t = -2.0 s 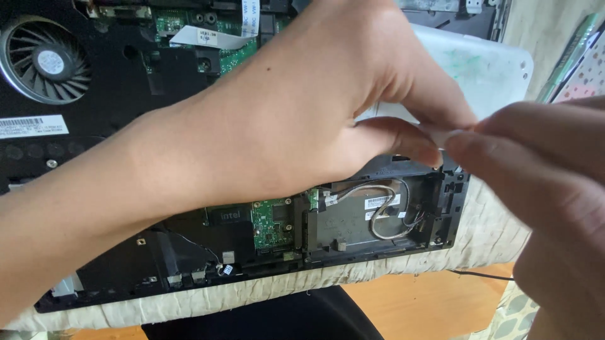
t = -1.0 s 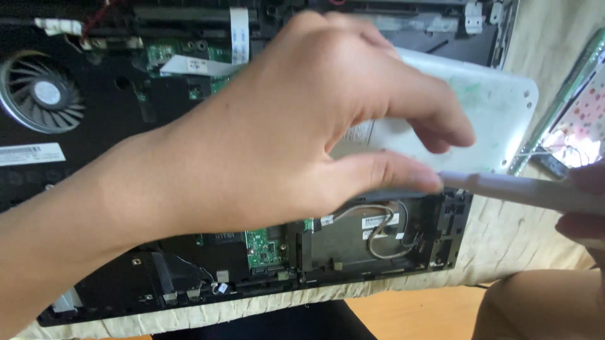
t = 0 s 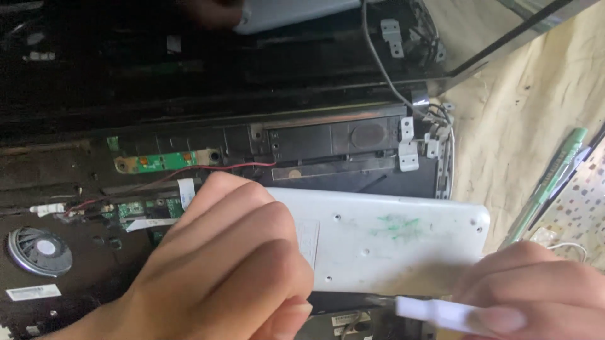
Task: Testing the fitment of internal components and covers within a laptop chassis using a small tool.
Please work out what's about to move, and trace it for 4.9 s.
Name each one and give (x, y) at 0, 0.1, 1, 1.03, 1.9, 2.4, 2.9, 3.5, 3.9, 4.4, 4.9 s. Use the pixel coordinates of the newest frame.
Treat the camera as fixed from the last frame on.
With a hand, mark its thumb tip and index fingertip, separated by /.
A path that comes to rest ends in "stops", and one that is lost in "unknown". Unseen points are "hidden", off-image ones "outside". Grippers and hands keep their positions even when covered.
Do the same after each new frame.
small white screwdriver: (458, 316) (464, 318) (440, 303) (440, 308) (440, 310) (427, 304) (420, 301) (411, 297) (451, 321) outside outside
left hand: (309, 227)/(345, 235) (307, 227)/(346, 232) (345, 314)/(338, 302) (344, 315)/(337, 304) outside outside/(336, 335) (319, 333)/(317, 317) (326, 328)/(311, 305) outside/(328, 262) (347, 329)/(361, 283) (346, 310)/(380, 296)
right hand: (496, 286)/(476, 328) (498, 300)/(489, 332) (426, 317)/(463, 298) (428, 320)/(462, 301) (445, 332)/(455, 295) (450, 325)/(440, 284) (431, 316)/(431, 279) (407, 318)/(419, 285) outside/(451, 303) outside outside/(539, 331)

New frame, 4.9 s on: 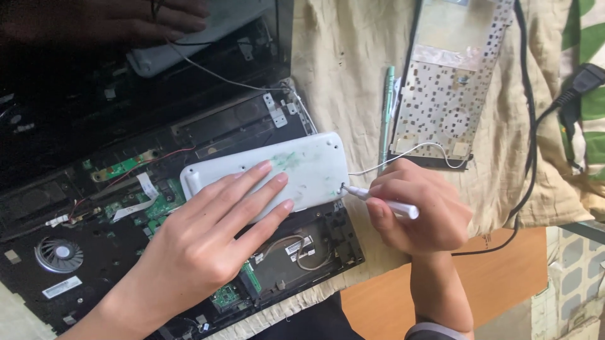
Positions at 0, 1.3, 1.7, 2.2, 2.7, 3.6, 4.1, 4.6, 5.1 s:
small white screwdriver: (382, 200) (380, 197) (373, 193) (361, 189) (400, 179) (395, 175) (389, 185) (373, 196) (378, 199)
left hand: (266, 215)/(287, 205) (268, 214)/(286, 202) (269, 209)/(278, 202) (323, 169)/(357, 171) (340, 171)/(377, 174) (350, 159)/(367, 171) (338, 172)/(364, 182) (363, 191)/(357, 197) (365, 204)/(351, 198)
right hand: (372, 197)/(378, 194) (369, 192)/(381, 186) (348, 189)/(369, 186) (352, 183)/(371, 182) (394, 165)/(412, 169) (386, 162)/(405, 166) (378, 172)/(402, 172) (355, 188)/(369, 185) (381, 202)/(387, 207)

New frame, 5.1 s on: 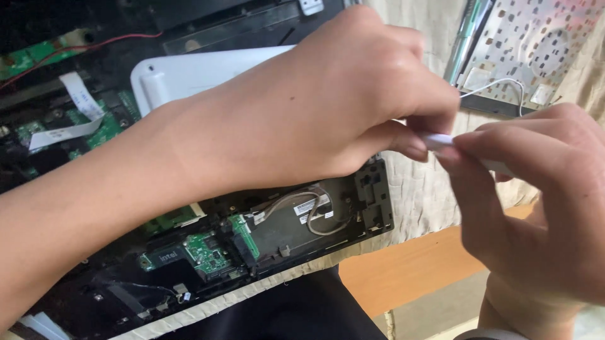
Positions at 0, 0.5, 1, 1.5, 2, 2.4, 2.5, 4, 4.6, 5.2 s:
small white screwdriver: (452, 146) (456, 149) (453, 152) (457, 156) (454, 151) (460, 151) (465, 148) (458, 154) (448, 152) (453, 152)
left hand: (439, 152)/(422, 140) (414, 140)/(401, 156) (429, 156)/(420, 174) (428, 156)/(387, 157) (425, 178)/(405, 154) (431, 158)/(426, 168) (434, 159)/(425, 171) (424, 156)/(374, 159) (425, 162)/(414, 181) (430, 151)/(380, 135)
right hand: (444, 153)/(449, 161) (495, 161)/(498, 169) (501, 142)/(486, 140) (481, 144)/(473, 143) (492, 159)/(499, 162) (500, 173)/(513, 125) (520, 158)/(525, 180) (475, 186)/(503, 134) (513, 153)/(462, 135) (501, 145)/(484, 148)

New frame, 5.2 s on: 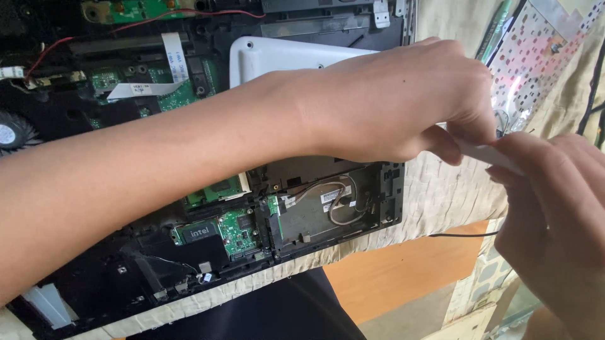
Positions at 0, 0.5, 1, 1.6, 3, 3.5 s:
small white screwdriver: (478, 152) (480, 153) (481, 149) (483, 152) (464, 149) (470, 151)
left hand: (456, 151)/(426, 130) (459, 158)/(457, 167) (454, 146)/(448, 141) (411, 113)/(428, 136) (452, 182)/(435, 145) (388, 122)/(408, 147)
right hand: (514, 150)/(500, 152) (483, 164)/(497, 147) (498, 161)/(501, 143) (492, 161)/(508, 151) (493, 152)/(522, 198) (473, 156)/(499, 159)

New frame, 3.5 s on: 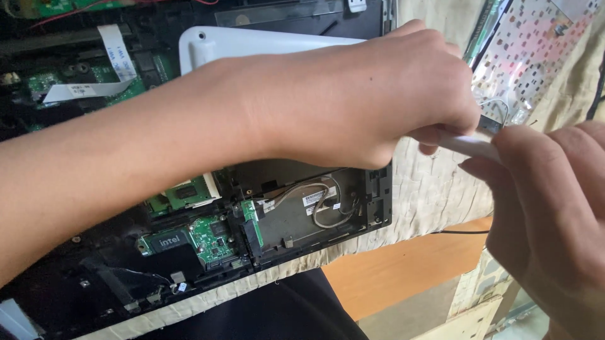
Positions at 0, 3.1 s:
small white screwdriver: (469, 146) (481, 126)
left hand: (378, 116)/(399, 144) (404, 93)/(446, 130)

